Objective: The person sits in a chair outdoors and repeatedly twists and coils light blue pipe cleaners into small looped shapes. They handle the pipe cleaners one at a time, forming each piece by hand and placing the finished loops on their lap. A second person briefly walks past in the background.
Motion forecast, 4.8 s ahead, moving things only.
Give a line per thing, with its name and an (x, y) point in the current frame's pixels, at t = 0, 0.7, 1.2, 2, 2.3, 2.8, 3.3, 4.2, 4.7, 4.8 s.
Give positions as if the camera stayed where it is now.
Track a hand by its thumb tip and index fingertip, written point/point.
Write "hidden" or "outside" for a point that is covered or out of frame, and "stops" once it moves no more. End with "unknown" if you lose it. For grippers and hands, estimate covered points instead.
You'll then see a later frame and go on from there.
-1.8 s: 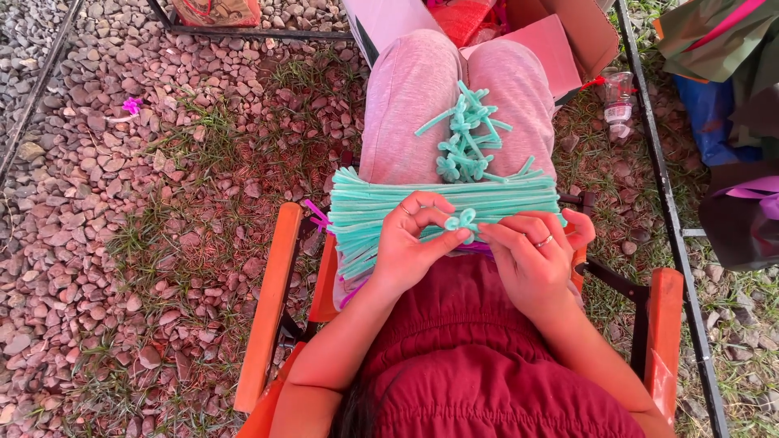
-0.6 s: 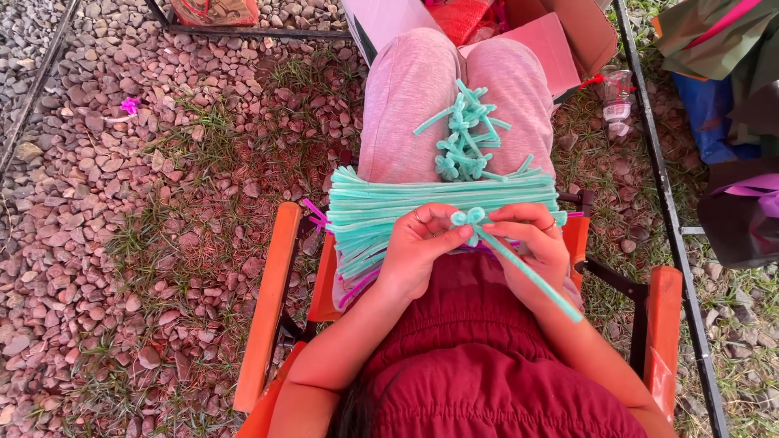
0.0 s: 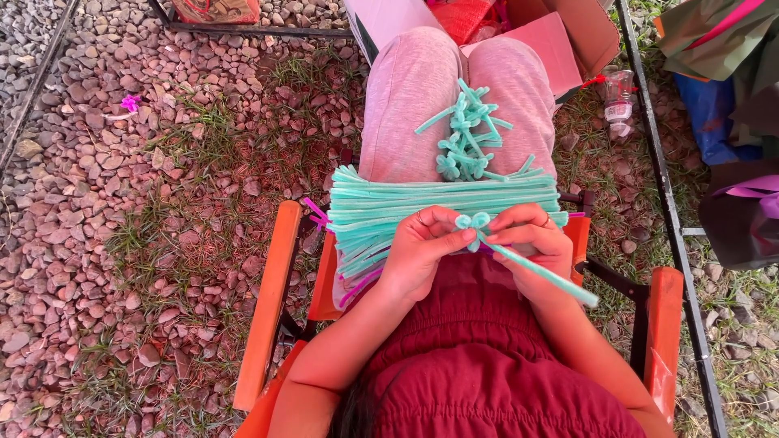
left hand: (476, 235)/(466, 222) (478, 236)/(467, 222) (477, 237)/(468, 222) (475, 233)/(461, 221) (481, 236)/(472, 217) (469, 216)/(463, 208) (475, 226)/(471, 216) (483, 241)/(477, 220) (473, 235)/(469, 222) (474, 236)/(470, 224)
right hand: (491, 250)/(491, 241) (494, 240)/(507, 233) (485, 241)/(496, 234) (482, 237)/(487, 236) (494, 227)/(488, 238) (496, 222)/(483, 230) (492, 223)/(495, 235) (485, 236)/(495, 236) (496, 229)/(493, 237) (498, 227)/(490, 233)

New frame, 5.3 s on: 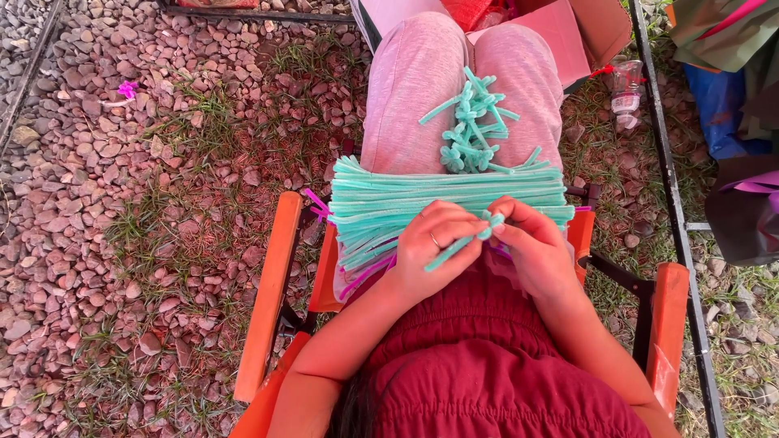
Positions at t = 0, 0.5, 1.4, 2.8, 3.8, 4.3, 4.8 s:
light blue pipe cleaner: (484, 226) (502, 207) (488, 237) (480, 234) (478, 244) (477, 238) (473, 219)
left hand: (481, 233)/(486, 225) (483, 265)/(485, 190) (483, 241)/(489, 226) (473, 236)/(479, 222) (480, 248)/(486, 235) (478, 240)/(483, 228) (464, 223)/(474, 219)
right hand: (495, 229)/(495, 229) (507, 214)/(516, 212) (497, 229)/(498, 237) (497, 225)/(494, 231) (484, 246)/(485, 242) (487, 230)/(490, 231) (490, 226)/(488, 238)

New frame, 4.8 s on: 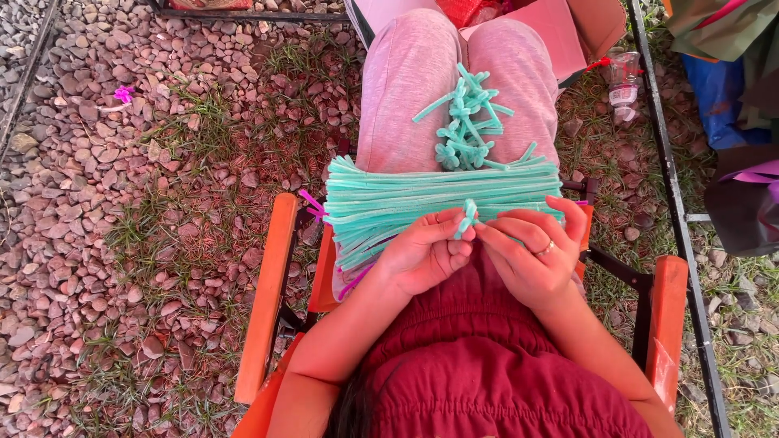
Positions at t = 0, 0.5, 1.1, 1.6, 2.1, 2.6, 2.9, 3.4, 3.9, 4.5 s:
light blue pipe cleaner: (467, 218) (471, 222) (475, 250) (463, 232) (469, 230) (473, 211) hidden hidden hidden hidden
light blue pipe cleaner: hidden hidden hidden hidden hidden hidden hidden (472, 198) (450, 210) (477, 227)
left hand: (459, 221)/(469, 217) (467, 227)/(473, 220) (473, 258)/(481, 227) (460, 243)/(460, 223) (465, 242)/(464, 219) (458, 214)/(463, 209) (453, 150)/(435, 94) (443, 212)/(440, 205) (440, 219)/(435, 211) (470, 224)/(474, 218)
right hand: (484, 225)/(482, 236) (489, 219)/(488, 223) (472, 242)/(472, 244) (478, 238)/(480, 231) (486, 228)/(490, 232) (529, 209)/(511, 209) (579, 205)/(562, 202) (541, 200)/(543, 189) (524, 203)/(527, 201) (486, 229)/(487, 230)

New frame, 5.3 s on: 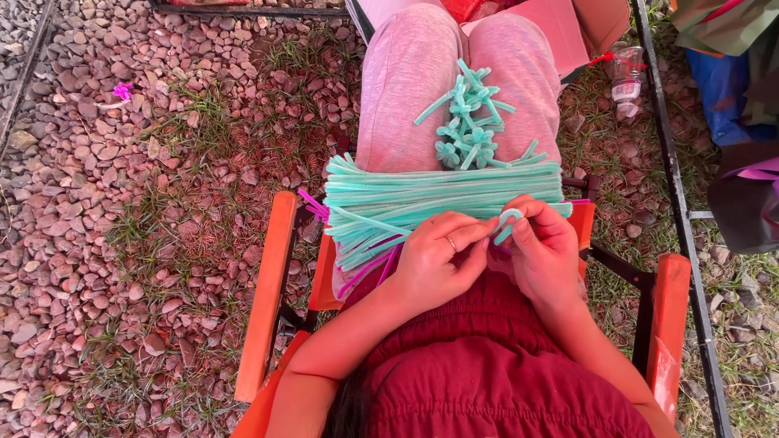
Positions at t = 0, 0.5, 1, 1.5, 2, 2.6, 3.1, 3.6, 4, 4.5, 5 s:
light blue pipe cleaner: (505, 221) (501, 221) (504, 244) (501, 226) (508, 228) (499, 254) (503, 219) (486, 176) (478, 184) (488, 176) (465, 159)
left hand: (488, 235)/(496, 231) (488, 233)/(491, 225) (491, 256)/(492, 256) (489, 237)/(486, 240) (498, 252)/(495, 241) (503, 249)/(507, 242) (503, 232)/(498, 226) (486, 188)/(482, 184) (472, 190)/(473, 180) (477, 193)/(474, 197) (463, 169)/(464, 165)
right hand: (518, 218)/(517, 225) (512, 220)/(510, 225) (506, 241)/(509, 245) (519, 227)/(516, 239) (505, 227)/(516, 239) (506, 241)/(523, 244) (498, 218)/(507, 216) (489, 206)/(479, 192) (496, 197)/(492, 200) (512, 150)/(517, 153) (486, 165)/(477, 169)

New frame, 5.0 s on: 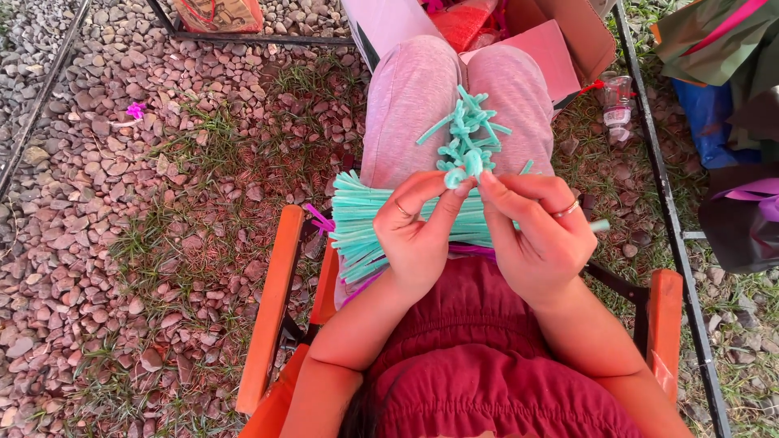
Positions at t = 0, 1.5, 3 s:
light blue pipe cleaner: (466, 173) (478, 204) (482, 174)
left hand: (465, 183)/(465, 179) (474, 221)/(466, 223) (436, 212)/(447, 146)
right hand: (485, 179)/(478, 182) (521, 196)/(509, 190) (504, 184)/(500, 190)

